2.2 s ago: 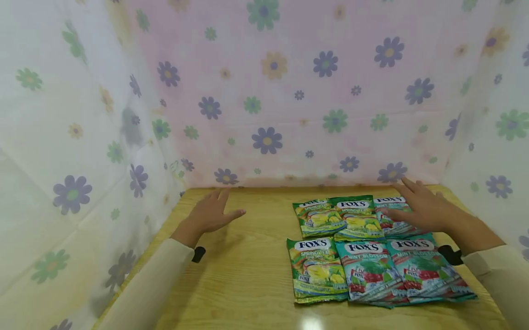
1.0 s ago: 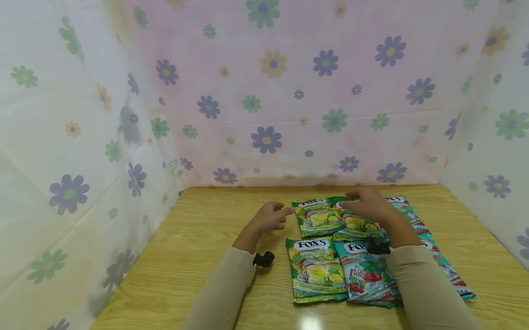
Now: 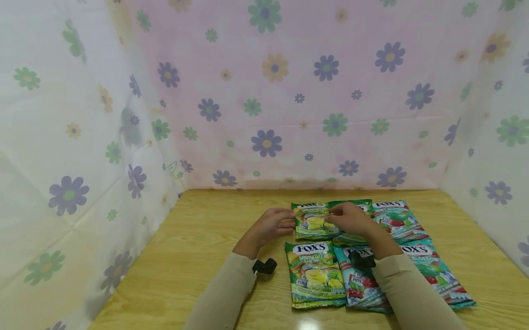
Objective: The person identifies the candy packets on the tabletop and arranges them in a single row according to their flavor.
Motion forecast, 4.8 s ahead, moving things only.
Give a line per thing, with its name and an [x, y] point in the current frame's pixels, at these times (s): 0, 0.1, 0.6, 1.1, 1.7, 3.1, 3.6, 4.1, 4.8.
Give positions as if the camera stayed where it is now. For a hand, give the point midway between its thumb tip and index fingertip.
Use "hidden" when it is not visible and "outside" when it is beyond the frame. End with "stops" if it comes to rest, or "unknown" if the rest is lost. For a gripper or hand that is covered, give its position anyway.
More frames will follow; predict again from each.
small green Fox's candy packet: [315, 222] [314, 222] [308, 216] [294, 211] [273, 206] [227, 209] [217, 215] stops
left hand: [287, 211] [287, 211] [283, 208] [270, 203] [250, 198] [209, 197] [198, 199] [194, 205] [197, 211]
right hand: [320, 214] [320, 214] [316, 208] [303, 204] [282, 201] [232, 214] [219, 220] [215, 226] [216, 230]

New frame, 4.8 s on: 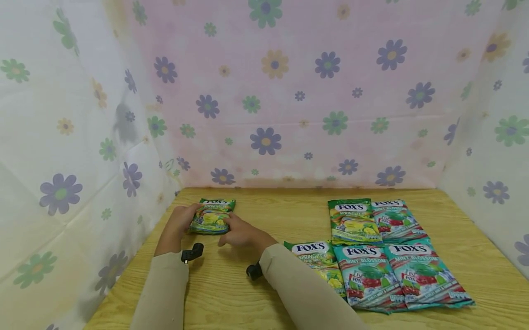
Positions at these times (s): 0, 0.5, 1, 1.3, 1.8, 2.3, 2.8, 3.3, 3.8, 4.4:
left hand: [195, 210] [196, 215] [196, 215] [197, 209] [208, 201] [229, 197] [259, 197] [291, 196] [315, 200] [327, 212]
right hand: [214, 229] [216, 226] [218, 224] [221, 221] [231, 215] [256, 209] [289, 203] [325, 193] [345, 194] [358, 206]

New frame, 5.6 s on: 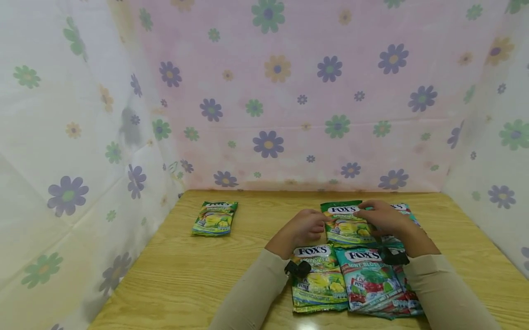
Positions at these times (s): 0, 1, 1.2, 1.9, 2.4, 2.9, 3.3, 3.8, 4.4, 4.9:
green Fox's candy packet: [347, 223] [349, 221] [348, 220] [342, 211] [330, 212] [310, 208] [294, 208] [277, 206] [262, 206] [254, 210]
left hand: [323, 216] [323, 212] [323, 210] [316, 202] [305, 201] [285, 198] [269, 197] [254, 194] [239, 192] [233, 193]
right hand: [350, 209] [352, 208] [352, 206] [349, 198] [338, 199] [318, 196] [301, 195] [282, 196] [268, 197] [260, 202]

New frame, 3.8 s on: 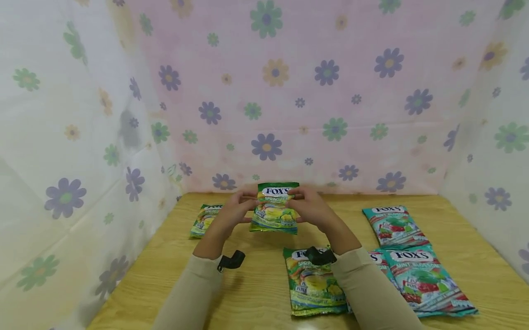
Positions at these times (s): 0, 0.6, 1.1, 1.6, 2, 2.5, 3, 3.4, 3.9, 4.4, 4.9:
green Fox's candy packet: [275, 207] [260, 208] [252, 211] [249, 214] [249, 217] stops
left hand: [252, 196] [238, 194] [231, 195] [230, 200] [231, 203] [232, 206] [236, 204] [242, 205] [257, 211] [272, 220] [284, 244]
right hand: [280, 198] [266, 199] [258, 204] [254, 206] [254, 210] [252, 211] [255, 212] [262, 208] [281, 209] [302, 217] [314, 241]

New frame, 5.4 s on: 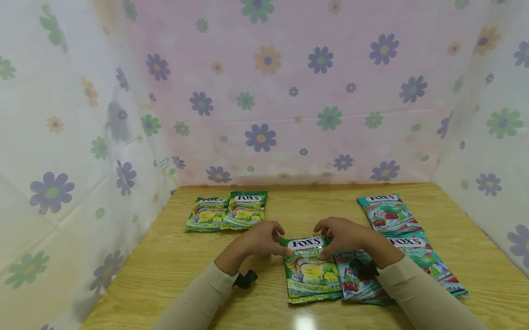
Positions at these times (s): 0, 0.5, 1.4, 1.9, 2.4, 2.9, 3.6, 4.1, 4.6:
green Fox's candy packet: [312, 269] [303, 262] [300, 261] [296, 247] [293, 237] [292, 223] [285, 202] [286, 191] [283, 197]
left hand: [283, 243] [275, 238] [271, 254] [277, 241] [275, 232] [273, 222] [268, 205] [265, 195] [263, 199]
right hand: [310, 245] [306, 239] [311, 246] [308, 235] [307, 226] [306, 214] [306, 200] [302, 191] [299, 199]

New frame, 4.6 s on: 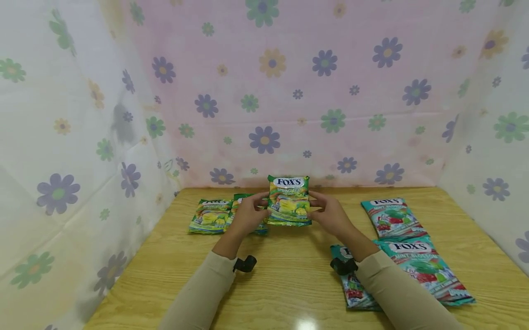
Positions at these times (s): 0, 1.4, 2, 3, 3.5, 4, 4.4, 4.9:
green Fox's candy packet: [288, 200] [287, 215] stops
left hand: [266, 201] [266, 217] [265, 217] [266, 217] [266, 218] [278, 218] [299, 231] [316, 241]
right hand: [302, 202] [298, 216] [297, 216] [296, 217] [296, 217] [299, 211] [317, 213] [350, 228]

